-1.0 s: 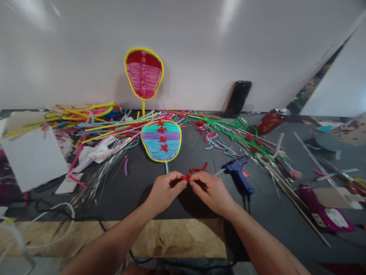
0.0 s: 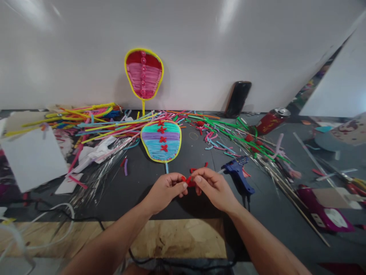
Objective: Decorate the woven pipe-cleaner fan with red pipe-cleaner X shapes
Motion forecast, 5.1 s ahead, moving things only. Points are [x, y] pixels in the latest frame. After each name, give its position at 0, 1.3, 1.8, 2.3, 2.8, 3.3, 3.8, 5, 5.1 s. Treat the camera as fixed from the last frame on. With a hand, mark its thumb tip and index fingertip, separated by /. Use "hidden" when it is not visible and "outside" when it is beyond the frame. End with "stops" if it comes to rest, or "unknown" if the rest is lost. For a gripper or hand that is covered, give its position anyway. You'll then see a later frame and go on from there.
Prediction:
left hand: [191, 185]/[186, 188] [187, 180]/[185, 183] [185, 185]/[187, 188] [190, 184]/[188, 184] [190, 185]/[188, 182] [187, 181]/[187, 180] [189, 184]/[188, 183] [189, 185]/[187, 188] [188, 185]/[187, 188]
right hand: [195, 178]/[191, 181] [194, 178]/[188, 176] [191, 182]/[189, 187] [195, 175]/[195, 182] [192, 178]/[194, 186] [191, 180]/[191, 188] [189, 186]/[191, 188] [193, 177]/[196, 186] [192, 179]/[194, 187]

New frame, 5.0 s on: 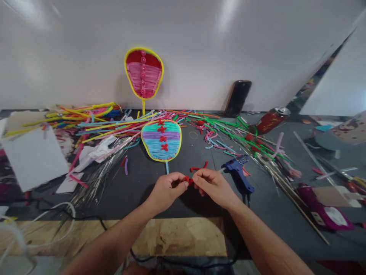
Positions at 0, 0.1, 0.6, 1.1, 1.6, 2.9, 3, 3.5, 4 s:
left hand: [189, 184]/[186, 186] [188, 184]/[186, 187] [189, 182]/[186, 186] [187, 184]/[187, 187] [188, 184]/[188, 188] [185, 176]/[184, 180] [186, 176]/[184, 180] [182, 172]/[186, 174] [186, 179]/[184, 185]
right hand: [193, 176]/[195, 185] [192, 178]/[194, 185] [191, 179]/[190, 185] [190, 182]/[192, 188] [192, 183]/[195, 190] [190, 178]/[189, 184] [188, 181]/[189, 187] [191, 177]/[193, 185] [195, 173]/[192, 178]

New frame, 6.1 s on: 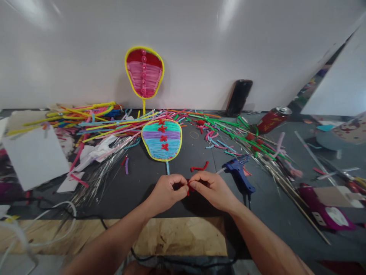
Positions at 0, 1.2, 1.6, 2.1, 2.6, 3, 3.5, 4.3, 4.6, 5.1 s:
red pipe-cleaner X shape: [188, 187] [189, 180] [189, 182] [187, 182] [189, 183] [187, 181] [187, 175] [185, 176] [180, 169] [179, 167]
left hand: [185, 189]/[186, 193] [186, 176]/[187, 176] [188, 179]/[189, 180] [186, 177]/[185, 181] [188, 178]/[188, 182] [187, 175]/[185, 181] [181, 170]/[186, 173] [184, 174]/[183, 178] [180, 166]/[180, 169] [181, 170]/[180, 169]
right hand: [191, 183]/[190, 189] [193, 177]/[191, 186] [191, 181]/[192, 187] [190, 181]/[190, 186] [193, 182]/[191, 186] [190, 181]/[189, 185] [191, 176]/[191, 184] [201, 172]/[194, 172] [211, 185]/[209, 190] [239, 176]/[244, 182]

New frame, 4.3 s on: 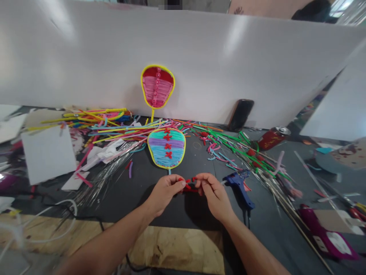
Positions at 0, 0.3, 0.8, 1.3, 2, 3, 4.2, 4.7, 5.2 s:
red pipe-cleaner X shape: [188, 185] [184, 178] [183, 175] [178, 172] [166, 169] [171, 173] [171, 173] [172, 174] [162, 161]
blue hot glue gun: [237, 182] [237, 182] [237, 182] [237, 184] [236, 180] [202, 192] [202, 191] [204, 189] [210, 185]
left hand: [187, 182]/[185, 186] [184, 174]/[183, 177] [185, 178]/[183, 177] [183, 173]/[180, 172] [168, 169]/[170, 168] [173, 174]/[175, 176] [173, 174]/[176, 176] [174, 174]/[176, 176] [162, 162]/[163, 161]
right hand: [203, 181]/[197, 181] [212, 196]/[210, 201] [241, 189]/[245, 195] [236, 191]/[241, 179] [231, 185]/[224, 184] [199, 201]/[199, 182] [197, 199]/[199, 180] [199, 197]/[201, 178] unknown

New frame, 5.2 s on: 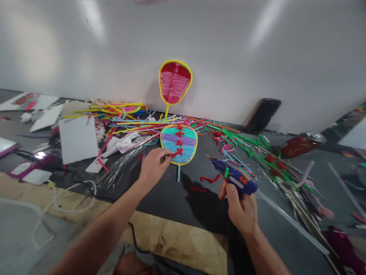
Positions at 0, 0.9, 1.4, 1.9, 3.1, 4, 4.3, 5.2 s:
red pipe-cleaner X shape: [173, 156] [180, 160] [180, 160] [180, 161] [167, 154] [177, 141] [182, 154] hidden
blue hot glue gun: [220, 186] [240, 179] [238, 178] [241, 177] [257, 174] [241, 183] [251, 191] [251, 191]
blue, purple and teal woven fan: [179, 144] [179, 144] [179, 144] [179, 144] [174, 142] [177, 107] [189, 122] [212, 131]
left hand: [173, 157]/[174, 156] [172, 160]/[179, 158] [171, 163]/[180, 161] [166, 158]/[173, 156] [163, 163]/[162, 162] [180, 158]/[177, 146] [182, 172]/[184, 161] [173, 158]/[173, 145]

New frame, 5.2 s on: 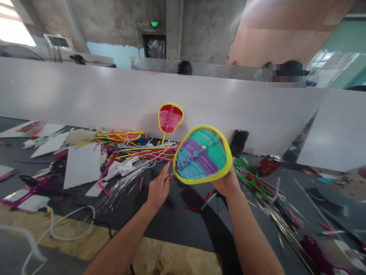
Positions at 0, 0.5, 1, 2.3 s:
blue, purple and teal woven fan: [202, 155] [206, 169] [206, 167] [202, 177]
left hand: [171, 178]/[172, 167] [172, 177]/[173, 169] [175, 179]/[177, 180] [181, 166]/[181, 160]
right hand: [231, 156]/[207, 153] [230, 160]/[216, 169] [228, 167]/[221, 174] [226, 160]/[225, 167]

